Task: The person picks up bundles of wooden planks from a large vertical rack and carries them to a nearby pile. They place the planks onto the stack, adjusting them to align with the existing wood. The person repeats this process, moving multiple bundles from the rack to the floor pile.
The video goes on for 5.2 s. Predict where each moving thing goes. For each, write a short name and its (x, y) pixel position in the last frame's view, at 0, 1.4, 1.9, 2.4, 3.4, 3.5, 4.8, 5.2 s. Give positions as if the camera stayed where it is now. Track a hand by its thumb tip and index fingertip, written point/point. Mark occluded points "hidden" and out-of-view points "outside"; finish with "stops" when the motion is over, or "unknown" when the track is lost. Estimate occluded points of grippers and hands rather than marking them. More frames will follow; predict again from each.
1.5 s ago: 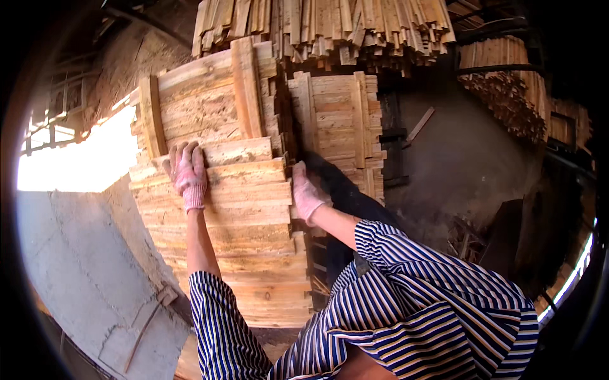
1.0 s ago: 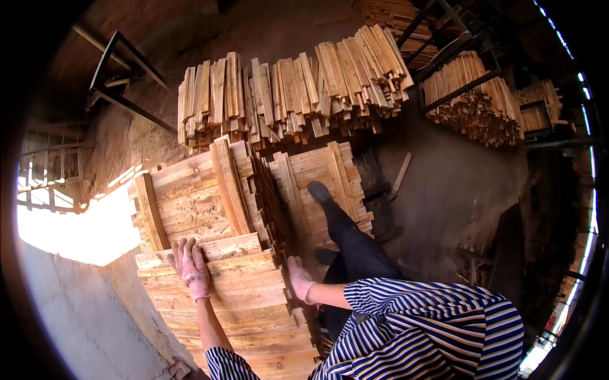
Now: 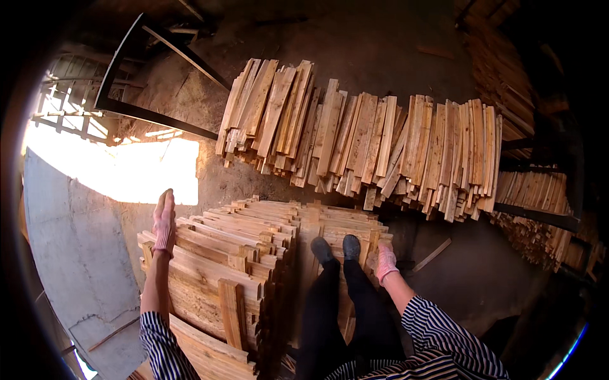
bundle of wide wooden planks: (290, 109) (290, 109) (299, 140) (343, 179) (83, 304) (94, 313) (193, 369) (195, 365)
left hand: (168, 196)/(171, 191) (295, 137)/(290, 134) (308, 142)/(309, 146) (350, 184)/(348, 185) (130, 367)/(102, 329) (134, 364)/(108, 329) (184, 367)/(188, 350) (183, 365)/(188, 347)
right hand: (380, 238)/(382, 238) (311, 137)/(306, 138) (315, 154)/(313, 154) (352, 206)/(347, 207) (141, 339)/(111, 299) (140, 340)/(111, 302) (184, 340)/(169, 323) (189, 330)/(181, 310)

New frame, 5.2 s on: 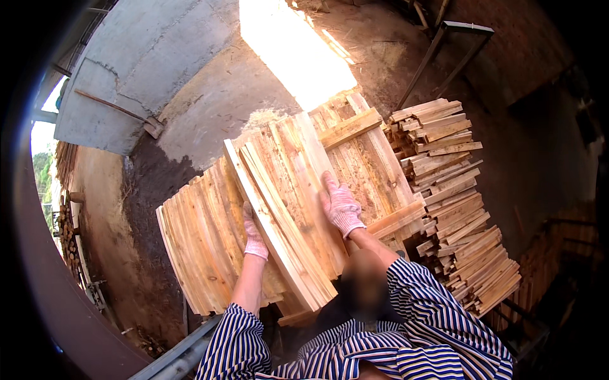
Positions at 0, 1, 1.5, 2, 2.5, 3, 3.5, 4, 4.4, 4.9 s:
bundle of wide wooden planks: (284, 220) (316, 186) (321, 191) (360, 177) (341, 192) (332, 185) stops
left hand: (244, 204)/(270, 197) (310, 170)/(304, 176) (289, 178)/(308, 180) (335, 189)/(320, 160) (310, 186)/(302, 171) (422, 245)/(416, 242) (421, 225)/(412, 232) (420, 217)/(420, 223) (442, 219)/(436, 227) (451, 228)/(446, 230)
right hand: (319, 192)/(330, 173) (323, 207)/(330, 177) (348, 200)/(352, 178) (365, 181)/(369, 163) (377, 197)/(389, 176) (440, 269)/(436, 273) (461, 238)/(468, 244) (446, 227)/(457, 233) (459, 232)/(459, 235) (453, 242)/(449, 241)

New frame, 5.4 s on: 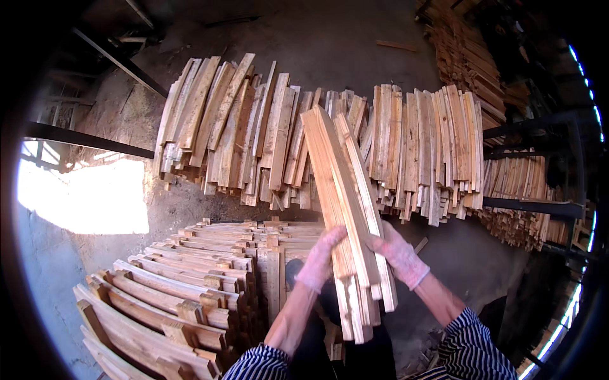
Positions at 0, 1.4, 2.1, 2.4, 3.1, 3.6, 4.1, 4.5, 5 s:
bundle of mixed pale wooden planks: (347, 214) hidden outside outside outside outside outside outside outside

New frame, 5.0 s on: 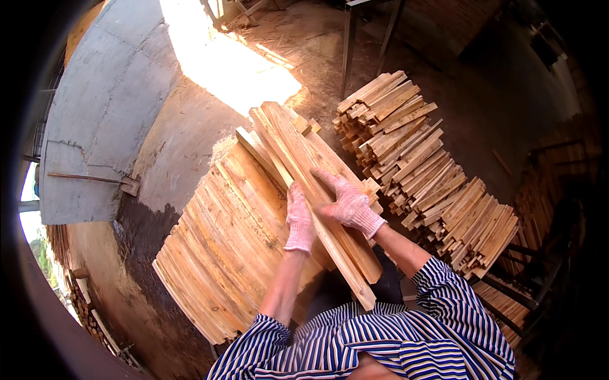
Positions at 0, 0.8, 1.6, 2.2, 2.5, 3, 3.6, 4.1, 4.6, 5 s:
bundle of mixed pale wooden planks: (319, 190) (325, 173) stops
pair of narrow wooden slats: (309, 209) (310, 189) (413, 216) (367, 246) (351, 247) (339, 294) (283, 325) (261, 330) (248, 294) (185, 241)
left hand: (292, 184)/(305, 183) (297, 170)/(292, 173) (396, 190)/(395, 162) (355, 162)/(351, 149) (353, 163)/(349, 148) (258, 284)/(249, 249) (235, 301)/(206, 275) (189, 296)/(181, 305) (199, 278)/(177, 282) (233, 280)/(202, 266)
right hand: (316, 208)/(316, 170) (317, 220)/(328, 177) (400, 251)/(400, 225) (366, 254)/(360, 247) (349, 258)/(350, 247) (328, 301)/(333, 296) (274, 331)/(273, 331) (248, 333)/(245, 332) (231, 332)/(242, 309) (182, 254)/(175, 242)

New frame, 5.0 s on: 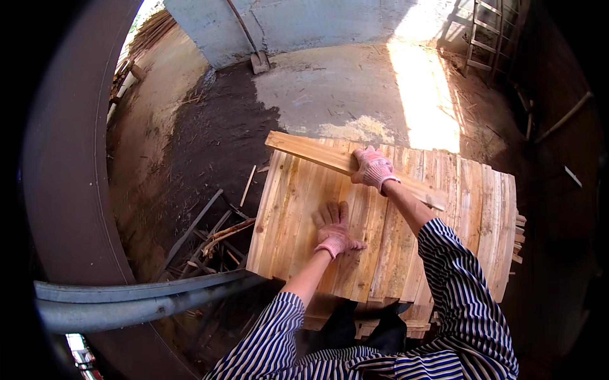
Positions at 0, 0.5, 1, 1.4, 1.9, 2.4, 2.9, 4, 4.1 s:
pair of narrow wooden slats: (357, 168) (342, 170) (337, 160) (362, 157) stops
small bundle of wooden slats: hidden hidden hidden hidden hidden hidden (485, 284) (471, 307) (470, 305)
left hand: (364, 245)/(342, 203) (360, 248)/(337, 207) (341, 248)/(324, 203) (322, 231)/(315, 201) (457, 301)/(474, 279) (446, 312)/(444, 301) (456, 291)/(468, 279) (458, 281)/(467, 278) (457, 284)/(467, 279)
right hand: (358, 177)/(358, 159) (341, 179)/(339, 158) (326, 154)/(324, 149) (365, 261)/(388, 232) (438, 345)/(441, 345) (435, 349)/(432, 353) (434, 326)/(434, 328) (456, 309)/(457, 309) (457, 308)/(457, 309)

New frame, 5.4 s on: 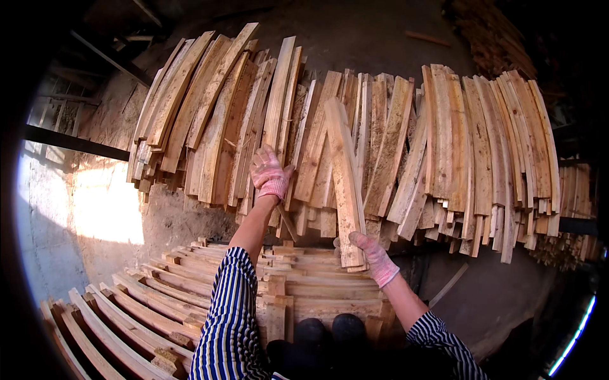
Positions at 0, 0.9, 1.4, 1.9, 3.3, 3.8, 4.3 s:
small bundle of wooden slats: (345, 182) (349, 235) hidden hidden hidden hidden hidden
narrow orange-brown wooden slats: (282, 104) (327, 253) hidden hidden hidden hidden hidden
left hand: (274, 166)/(260, 148) (394, 339)/(344, 324) unknown
right hand: (352, 236)/(341, 237) (372, 318)/(361, 285) unknown

